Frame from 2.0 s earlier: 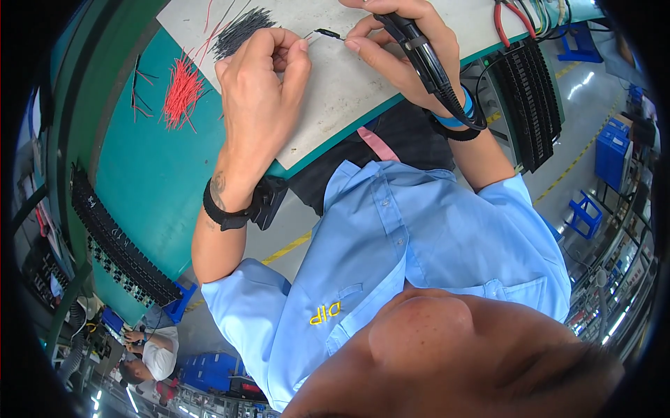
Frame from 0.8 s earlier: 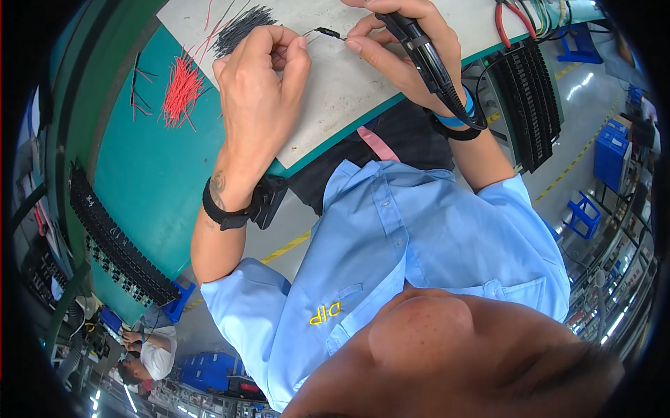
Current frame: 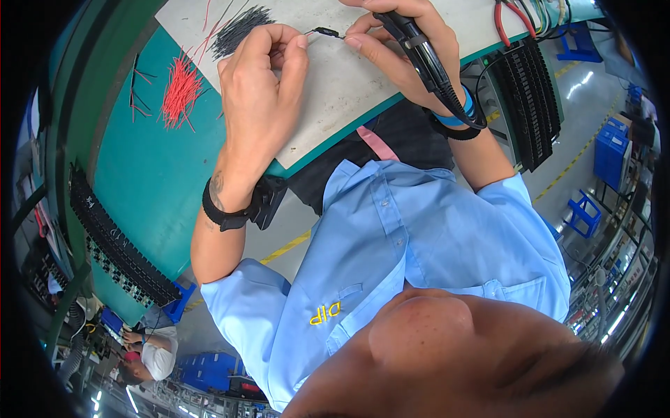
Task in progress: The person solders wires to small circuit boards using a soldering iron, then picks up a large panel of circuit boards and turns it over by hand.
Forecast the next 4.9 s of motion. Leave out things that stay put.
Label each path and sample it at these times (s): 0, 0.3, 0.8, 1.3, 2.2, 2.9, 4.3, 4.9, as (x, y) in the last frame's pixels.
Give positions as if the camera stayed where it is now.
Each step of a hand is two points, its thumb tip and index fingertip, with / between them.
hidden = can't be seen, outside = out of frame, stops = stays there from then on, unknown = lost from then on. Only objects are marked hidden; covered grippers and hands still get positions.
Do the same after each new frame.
black soldering iron with solder feeder: (403, 28) (403, 29) (408, 33) (412, 35) (400, 41) (383, 42) (429, 84) (432, 84)
strip of small black circuit boards: (339, 36) (339, 37) (341, 37) (342, 37) (340, 41) (337, 50) (345, 64) (347, 65)
red and black wire pair: (310, 36) (310, 37) (309, 35) (311, 32) (309, 35) (290, 45) (302, 47) (304, 47)
left hand: (307, 40)/(293, 44) (304, 42)/(292, 44) (306, 37)/(292, 35) (307, 39)/(294, 36) (311, 43)/(304, 39) (310, 46)/(306, 42) (311, 51)/(315, 54) (313, 54)/(318, 52)
right hand: (353, 35)/outside (356, 38)/(369, 0) (357, 38)/outside (359, 39)/outside (350, 61)/(363, 24) (344, 66)/(352, 37) (426, 112)/(418, 83) (427, 107)/(415, 83)

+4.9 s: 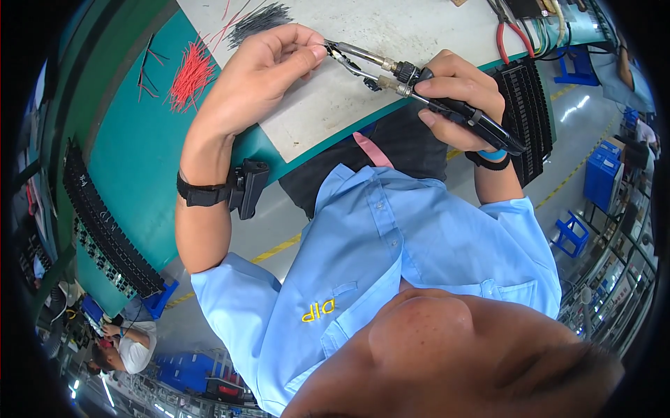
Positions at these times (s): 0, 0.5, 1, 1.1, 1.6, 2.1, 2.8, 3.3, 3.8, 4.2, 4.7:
black soldering iron with solder feeder: (431, 90) (472, 53) (398, 47) (397, 42) (414, 33) (408, 37) (406, 40) (431, 32) (429, 40) (428, 44) (428, 45)
strip of small black circuit boards: (353, 67) (355, 66) (358, 55) (357, 50) (358, 34) (357, 38) (357, 40) (369, 20) (360, 20) (358, 25) (358, 27)
red and black wire pair: (314, 46) (314, 45) (312, 41) (309, 39) (298, 47) (298, 50) (298, 50) (314, 20) (298, 3) (292, 16) (293, 18)
left hand: (323, 53)/(326, 53) (325, 53)/(327, 52) (326, 42)/(328, 46) (327, 41)/(328, 45) (238, 18)/(233, 16) (228, 18)/(218, 21) outside/(228, 2) (291, 25)/(278, 26) (335, 46)/(328, 41) (340, 41)/(336, 42) (340, 39)/(341, 44)
right hand: (425, 112)/(416, 87) (448, 72)/(455, 40) (367, 69)/(375, 45) (361, 65)/(372, 41) (370, 43)/(389, 20) (368, 45)/(384, 24) (367, 46)/(383, 26) (386, 24)/(405, 2) (377, 28)/(401, 5) (373, 34)/(399, 9) (373, 34)/(402, 11)

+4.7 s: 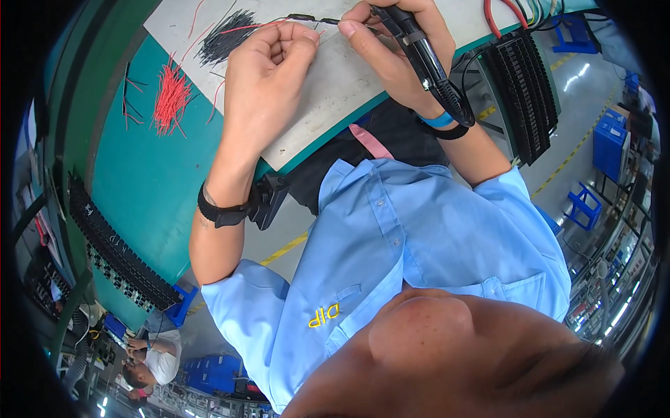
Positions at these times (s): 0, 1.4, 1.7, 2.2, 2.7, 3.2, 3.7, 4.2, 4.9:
black soldering iron with solder feeder: (405, 29) (398, 32) (392, 31) (383, 36) (374, 44) (432, 70) (416, 81) (416, 81) (494, 13)
strip of small black circuit boards: (327, 21) (324, 21) (323, 21) (320, 25) (314, 31) (313, 41) stops
red and black wire pair: (256, 25) (256, 13) (257, 13) (251, 27) (250, 19) (256, 15) stops
red and black wire pair: (317, 27) hidden (313, 20) (310, 25) (303, 27) hidden hidden hidden hidden
right hand: (345, 26)/outside (342, 32)/outside (338, 37)/(364, 6) (332, 44)/(350, 15) (328, 59)/(344, 25) (416, 102)/(419, 65) (407, 107)/(402, 74) (406, 106)/(401, 75) (450, 13)/outside

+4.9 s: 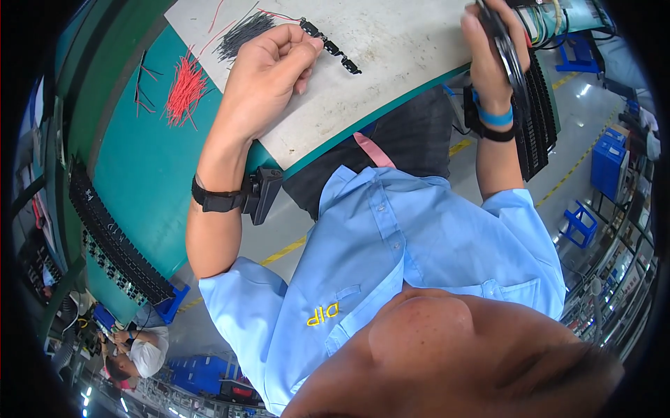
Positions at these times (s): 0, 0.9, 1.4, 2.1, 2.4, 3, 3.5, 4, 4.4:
black soldering iron with solder feeder: (497, 31) (421, 23) (412, 23) (366, 15) outside outside outside outside outside
strip of small black circuit boards: (332, 47) (368, 12) (359, 14) (332, 4) outside outside outside outside outside
red and black wire pair: (280, 16) outside (299, 3) outside outside hidden hidden hidden outside
red and black wire pair: hidden (345, 36) (340, 35) (315, 21) outside outside outside outside outside
left hand: (323, 45)/(312, 60) (316, 41)/(310, 42) (220, 3)/(212, 6) (177, 37)/(175, 43) (200, 34)/(198, 29) (222, 52)/(222, 43) (229, 39)/(230, 33) (293, 2)/outside outside
right hand: (457, 30)/(468, 8) (374, 30)/(396, 2) (369, 31)/(390, 3) (342, 21)/outside outside outside outside outside outside

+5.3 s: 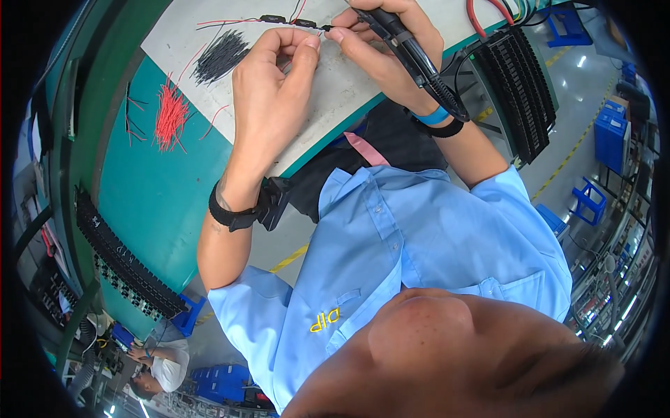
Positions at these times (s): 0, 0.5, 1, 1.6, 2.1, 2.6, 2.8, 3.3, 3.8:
black soldering iron with solder feeder: (389, 29) (387, 27) (384, 28) hidden hidden (382, 34) (383, 33) (381, 36) (356, 38)
red and black wire pair: (227, 23) (226, 23) (227, 26) hidden hidden (226, 32) (227, 34) (226, 36) hidden
red and black wire pair: (299, 8) (299, 8) (294, 10) hidden hidden (283, 18) (283, 17) (280, 18) hidden
left hand: (313, 42)/(307, 42) (313, 40)/(303, 43) (312, 40)/(302, 43) (313, 42)/(303, 43) (312, 44)/(302, 43) (307, 45)/(296, 43) (310, 44)/(298, 43) (312, 46)/(296, 43) (297, 50)/(284, 52)

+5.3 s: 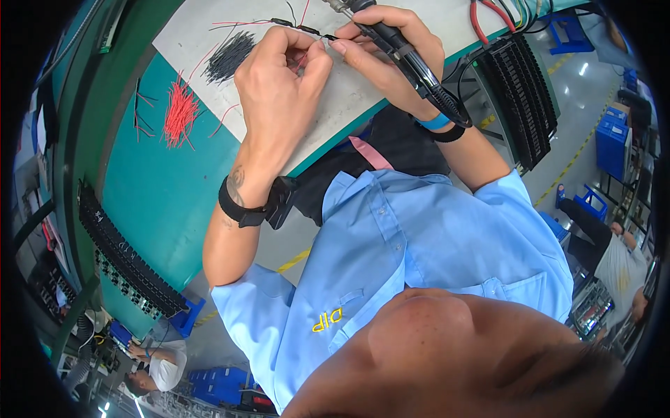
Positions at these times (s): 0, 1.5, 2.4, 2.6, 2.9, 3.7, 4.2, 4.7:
black soldering iron with solder feeder: (383, 36) (378, 40) (419, 92) (417, 93) (415, 94) (420, 89) (471, 18) (442, 10)
strip of small black circuit boards: (309, 29) (308, 26) (305, 35) (306, 34) (306, 35) (306, 35) (307, 33) (203, 67)
red and black wire pair: (241, 24) (243, 24) hidden hidden hidden hidden (256, 6) (163, 35)
red and black wire pair: (298, 13) (286, 43) (279, 52) (280, 50) (280, 52) (281, 51) (281, 46) (184, 89)
red and black wire pair: (322, 41) (320, 39) (309, 51) (310, 50) (311, 52) (311, 52) hidden hidden
left hand: (320, 47)/(307, 47) (314, 39)/(291, 34) (302, 42)/(294, 30) (303, 41)/(295, 29) (303, 44)/(295, 32) (303, 44)/(295, 31) (306, 40)/(296, 27) (196, 72)/(194, 59)
right hand: (338, 43)/(360, 11) (339, 50)/(351, 22) (404, 112)/(403, 84) (403, 113)/(401, 88) (401, 112)/(397, 87) (404, 108)/(401, 83) (426, 22)/outside (408, 7)/outside

